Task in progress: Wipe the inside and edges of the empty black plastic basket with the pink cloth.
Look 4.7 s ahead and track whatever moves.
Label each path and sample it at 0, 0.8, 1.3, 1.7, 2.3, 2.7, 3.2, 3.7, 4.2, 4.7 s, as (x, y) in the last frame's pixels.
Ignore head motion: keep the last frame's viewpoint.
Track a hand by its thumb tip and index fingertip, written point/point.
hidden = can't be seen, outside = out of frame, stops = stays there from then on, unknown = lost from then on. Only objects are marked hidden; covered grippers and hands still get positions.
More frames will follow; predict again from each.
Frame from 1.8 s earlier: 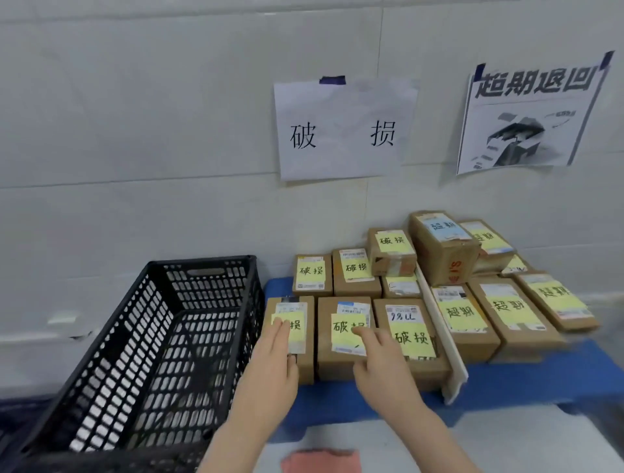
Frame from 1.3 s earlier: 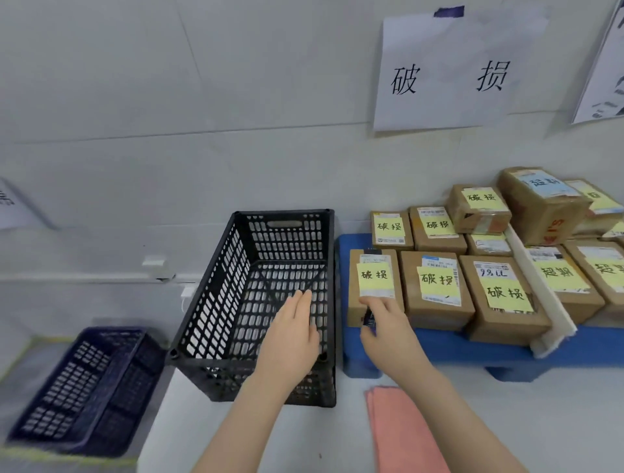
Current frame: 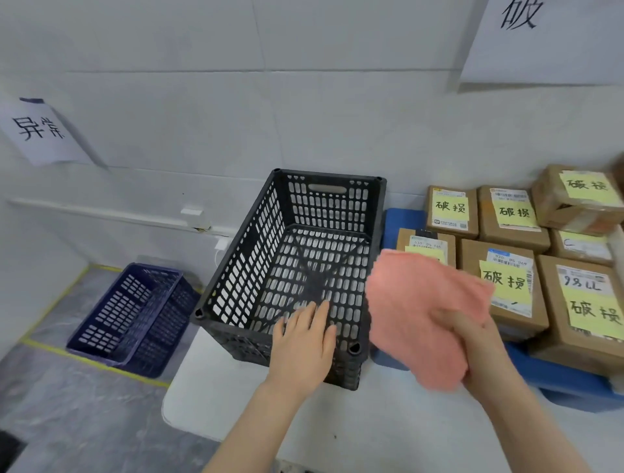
black plastic basket: (297, 273) (307, 273) (306, 286) (306, 287) (307, 282) (315, 266) (313, 271) (314, 276) (306, 293) (310, 296)
pink cloth: (424, 314) (354, 257) (353, 289) (362, 285) (350, 214) (283, 157) (294, 190) (353, 195) (334, 207) (357, 207)
left hand: (329, 323)/(324, 296) (229, 291)/(227, 252) (216, 312)/(219, 265) (219, 313)/(217, 267) (263, 213)/(262, 183) (256, 226)/(265, 194) (256, 227)/(266, 194) (258, 229)/(269, 195) (252, 245)/(264, 215) (260, 231)/(264, 196)
right hand: (432, 319)/(440, 284) (353, 246)/(362, 235) (355, 273)/(362, 272) (369, 273)/(365, 270) (354, 198)/(356, 195) (285, 178)/(267, 152) (288, 204)/(280, 173) (346, 211)/(343, 174) (319, 225)/(322, 197) (350, 204)/(357, 205)

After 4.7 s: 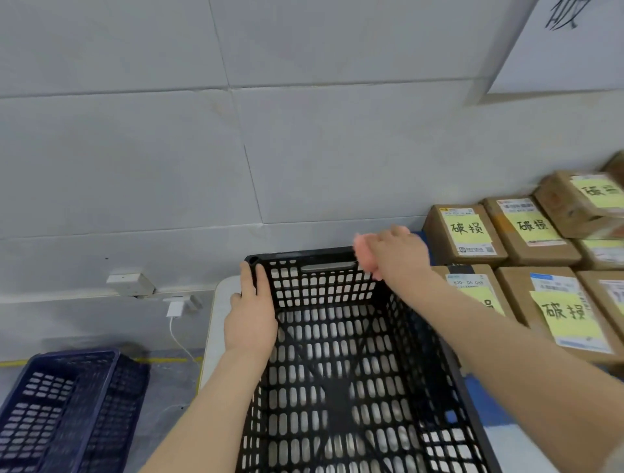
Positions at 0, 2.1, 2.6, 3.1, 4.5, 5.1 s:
black plastic basket: (341, 375) (336, 381) (336, 377) (333, 371) (331, 389) (335, 393)
pink cloth: (374, 250) hidden hidden (341, 244) (395, 274) outside
left hand: (259, 310)/(256, 261) (239, 341)/(231, 289) (239, 345)/(231, 291) (240, 344)/(229, 289) (237, 402)/(233, 338) (237, 438)/(205, 387)

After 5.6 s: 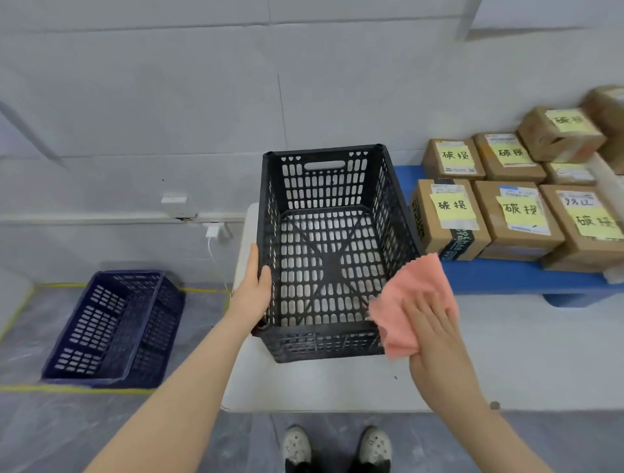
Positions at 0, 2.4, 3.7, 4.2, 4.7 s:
black plastic basket: (333, 252) (330, 244) hidden (330, 230) (323, 220)
pink cloth: (413, 302) (243, 307) hidden (259, 206) (266, 160)
left hand: (267, 262)/(253, 238) (286, 282)/(280, 275) unknown
right hand: (420, 347)/(408, 301) (265, 301)/(242, 312) unknown

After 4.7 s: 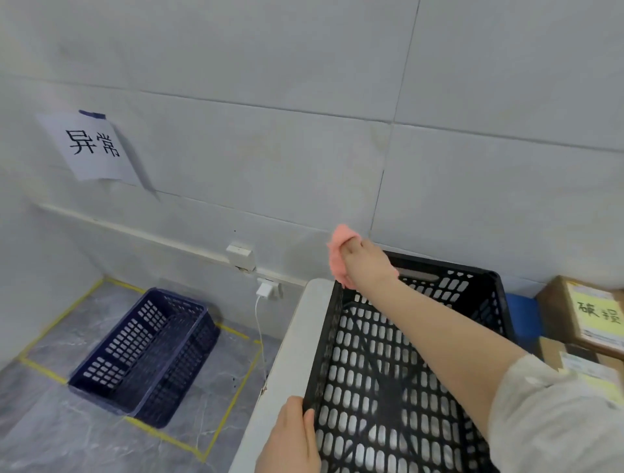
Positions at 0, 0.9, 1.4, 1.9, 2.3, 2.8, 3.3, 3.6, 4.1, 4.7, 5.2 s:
black plastic basket: (405, 375) (398, 433) outside (387, 443) (397, 414) (389, 409) (391, 417) (392, 415) (393, 425) (391, 432) (388, 429)
pink cloth: (346, 256) (322, 407) (380, 400) (410, 287) (359, 297) (352, 346) (388, 307) (370, 328) (434, 298) (416, 360) (473, 323)
left hand: (307, 396)/(307, 399) (318, 431)/(308, 374) (291, 472)/(296, 399) (323, 339)/(319, 292) (319, 342)/(324, 287) (323, 334)/(324, 288) (321, 338)/(329, 292) (317, 337)/(327, 291) (322, 338)/(331, 291) stops
right hand: (356, 263)/(347, 243) (337, 429)/(307, 411) (405, 405)/(402, 387) (392, 313)/(389, 279) (333, 342)/(340, 300) (340, 367)/(332, 338) (379, 349)/(379, 297) (372, 360)/(357, 328) (417, 331)/(414, 293) (413, 391)/(415, 340) (449, 364)/(461, 322)

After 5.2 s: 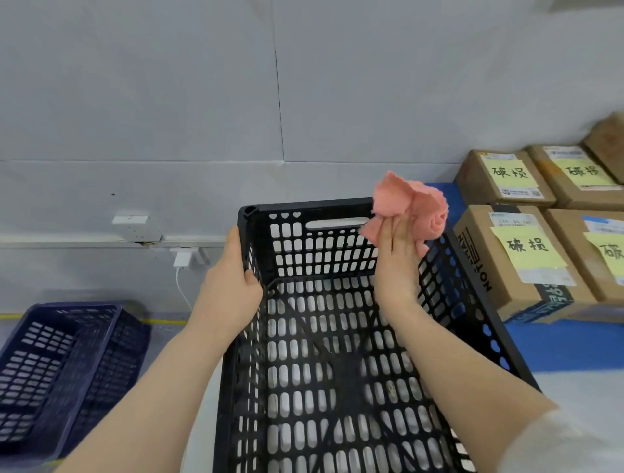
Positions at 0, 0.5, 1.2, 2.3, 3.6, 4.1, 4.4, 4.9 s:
black plastic basket: (349, 343) (351, 343) (353, 334) (351, 335) (351, 340) (349, 340) (357, 365) (351, 361)
pink cloth: (408, 213) (344, 276) (287, 286) (364, 207) (394, 207) (368, 277) (394, 216) (389, 292)
left hand: (247, 269)/(248, 215) (248, 276)/(249, 217) (252, 271)/(250, 216) (248, 272)/(248, 215) (248, 271)/(252, 222) (247, 271)/(247, 219) (253, 273)/(225, 225) (250, 297)/(237, 233)
right hand: (393, 264)/(396, 215) (349, 257)/(337, 258) (292, 286)/(276, 277) (377, 254)/(361, 216) (393, 244)/(397, 202) (370, 283)/(373, 270) (399, 237)/(390, 203) (371, 327)/(374, 297)

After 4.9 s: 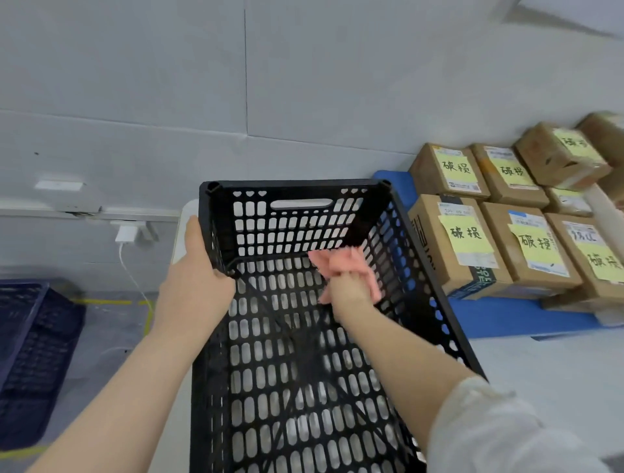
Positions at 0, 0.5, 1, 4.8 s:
pink cloth: (346, 271) (382, 223) (358, 289) (430, 466)
left hand: (213, 274)/(199, 207) (214, 276)/(203, 211) (213, 275)/(205, 215) (222, 295)/(203, 223)
right hand: (328, 303)/(331, 275) (379, 263)/(378, 250) (355, 310)/(363, 304) outside

